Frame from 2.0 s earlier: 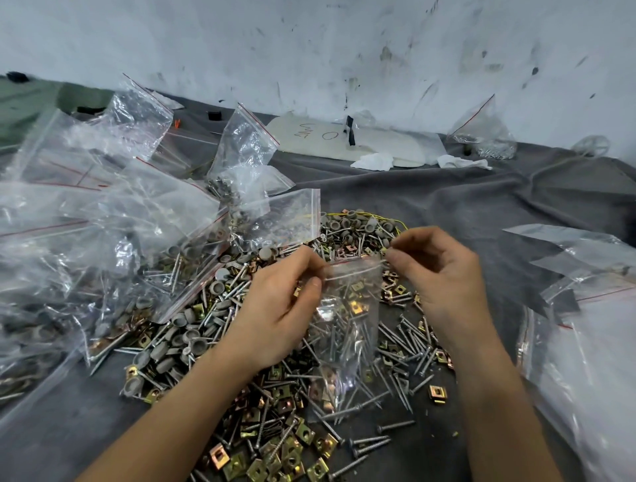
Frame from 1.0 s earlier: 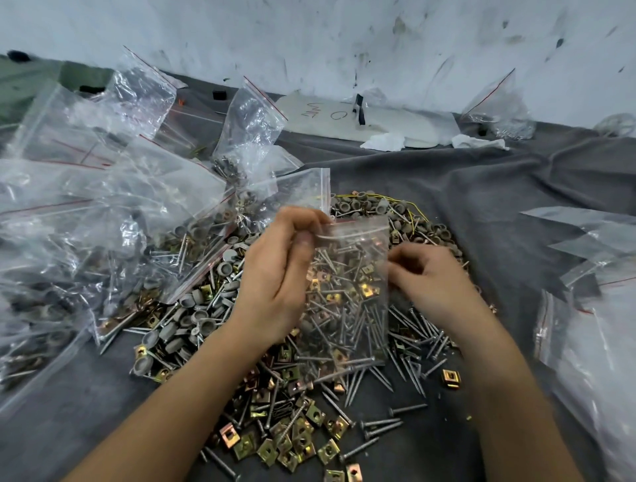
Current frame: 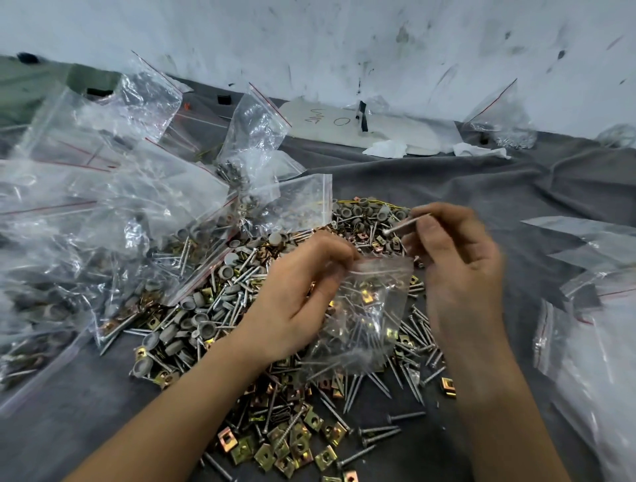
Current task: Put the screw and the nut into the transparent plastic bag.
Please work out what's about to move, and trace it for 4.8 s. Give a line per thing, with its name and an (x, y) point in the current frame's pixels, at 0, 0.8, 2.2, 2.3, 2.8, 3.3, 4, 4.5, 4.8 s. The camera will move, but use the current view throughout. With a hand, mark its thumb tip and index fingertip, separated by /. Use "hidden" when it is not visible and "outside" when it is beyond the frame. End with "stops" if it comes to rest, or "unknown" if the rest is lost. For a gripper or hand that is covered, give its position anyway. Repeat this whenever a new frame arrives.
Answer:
transparent zip bag: (358, 316) (338, 292) (337, 292) (346, 287) (359, 298) (342, 285) (360, 297) (358, 305) (349, 286)
left hand: (339, 264)/(358, 266) (302, 231)/(316, 227) (301, 233)/(313, 228) (314, 238)/(325, 236) (329, 249)/(344, 249) (301, 231)/(317, 228) (336, 248)/(346, 250) (339, 249)/(348, 249) (315, 235)/(326, 233)
right hand: (416, 217)/(410, 213) (361, 310)/(366, 308) (359, 295)/(376, 302) (379, 252)/(386, 256) (398, 222)/(394, 212) (371, 277)/(361, 262) (398, 228)/(389, 220) (383, 238)/(360, 237) (409, 289)/(394, 284)

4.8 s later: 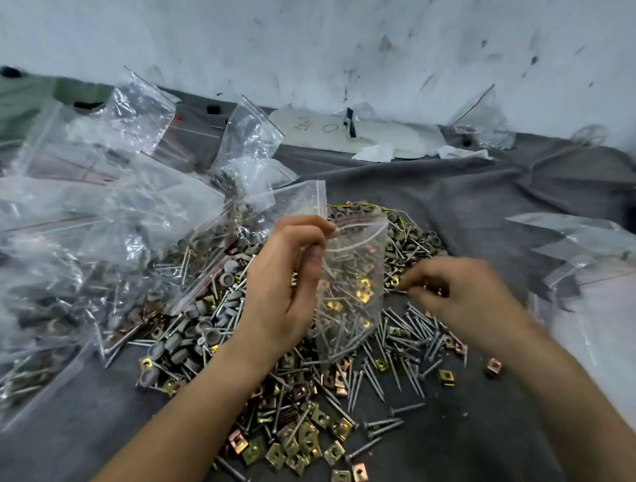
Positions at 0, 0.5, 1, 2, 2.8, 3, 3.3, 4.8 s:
left hand: (317, 239)/(327, 237) (332, 253)/(340, 243) (329, 252)/(338, 243) (340, 254)/(346, 248) (330, 253)/(340, 245) stops
right hand: (406, 288)/(391, 283) (385, 327)/(388, 315) (403, 267)/(391, 261) (388, 205)/(380, 185) (407, 283)/(403, 275) (407, 203)/(411, 189) (380, 189)/(373, 181) (380, 273)/(380, 270)

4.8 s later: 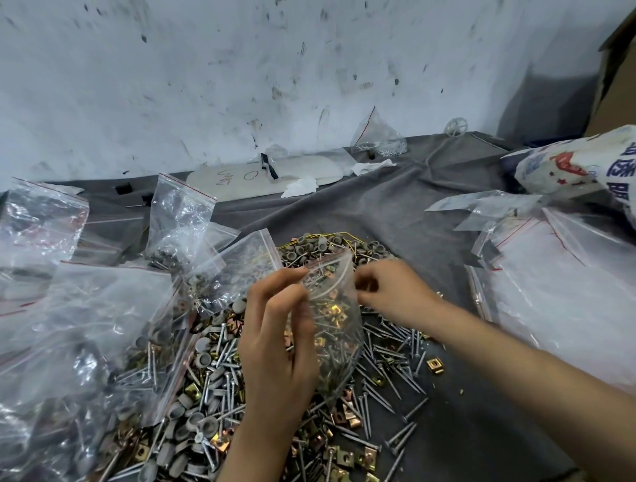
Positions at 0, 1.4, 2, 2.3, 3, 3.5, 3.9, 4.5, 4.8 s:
transparent zip bag: (334, 323) (333, 335) (338, 337) (338, 339) (331, 324) (327, 326) (327, 325) (303, 318) (303, 320)
brass square clip nut: hidden (322, 275) (310, 288) (312, 289) hidden hidden hidden hidden hidden
left hand: (304, 298)/(308, 287) (307, 295)/(310, 283) (315, 298)/(310, 278) (311, 297)/(310, 291) (299, 291)/(303, 278) (283, 291)/(291, 282) (282, 291)/(291, 282) (243, 284)/(248, 277) (246, 285)/(251, 279)
right hand: (346, 295)/(345, 292) (324, 269)/(313, 260) (309, 293)/(297, 272) (314, 293)/(305, 275) (358, 228)/(369, 225) (344, 301)/(339, 297) (333, 316)/(328, 307) (337, 317)/(330, 308) (326, 316)/(322, 308)

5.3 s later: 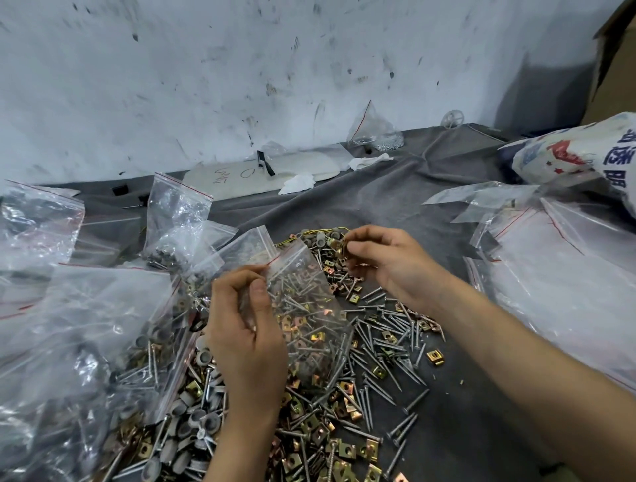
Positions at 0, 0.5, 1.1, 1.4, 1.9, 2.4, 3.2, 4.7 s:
transparent zip bag: (307, 314) (332, 324) (330, 326) (332, 326) (327, 320) (301, 312) (303, 317) (315, 320)
brass square clip nut: (344, 245) (327, 261) (321, 257) (320, 261) (345, 228) hidden hidden hidden
left hand: (256, 282)/(260, 276) (307, 289)/(311, 283) (303, 288)/(308, 282) (308, 290)/(312, 284) (298, 285)/(300, 280) (241, 277)/(244, 270) (258, 276)/(262, 270) (270, 279)/(278, 272)
right hand: (346, 249)/(344, 243) (330, 257)/(321, 255) (322, 254)/(313, 252) (319, 261)/(317, 255) (343, 230)/(349, 225) (366, 285)/(359, 282) (327, 239)/(334, 222) (281, 253)/(282, 240)

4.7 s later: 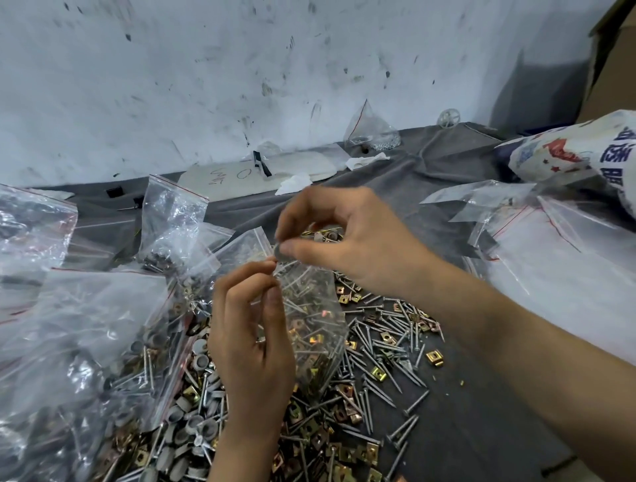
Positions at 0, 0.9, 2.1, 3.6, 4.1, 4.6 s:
transparent zip bag: (313, 323) (317, 318) (313, 318) (302, 314) stops
left hand: (267, 282)/(275, 274) (277, 283)/(283, 273) (268, 281)/(273, 271) (255, 280)/(261, 268) (260, 280)/(264, 268) (261, 281)/(266, 269)
right hand: (278, 256)/(279, 242) (306, 212)/(304, 211) (339, 286)/(339, 281) (320, 274)/(316, 272) (316, 255)/(316, 253) (302, 224)/(301, 222)

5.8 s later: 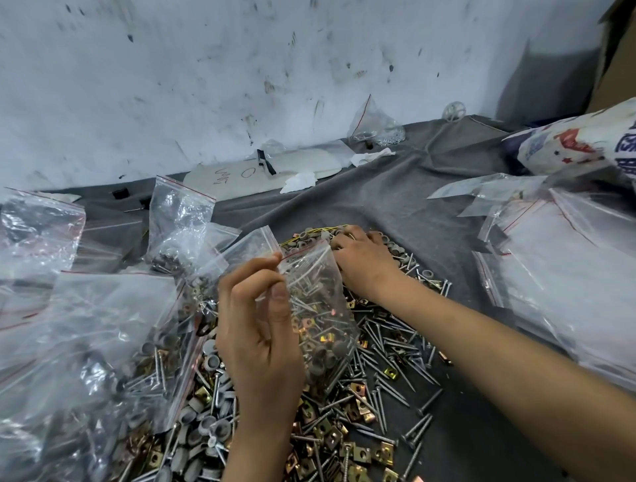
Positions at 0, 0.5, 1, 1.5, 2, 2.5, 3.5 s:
transparent zip bag: (321, 313) (335, 326) (382, 336) (393, 352) (421, 366) (420, 365) (410, 351)
left hand: (276, 282)/(281, 269) (296, 284)/(304, 272) (323, 289)/(318, 248) (349, 344)/(312, 273) (398, 333)/(365, 252) (393, 330)/(389, 326) (371, 298)/(357, 348)
right hand: (335, 265)/(326, 257) (301, 259)/(297, 247) (390, 277)/(381, 264) (412, 301)/(417, 304) (386, 328)/(382, 325) (385, 328)/(389, 328) (427, 286)/(461, 318)

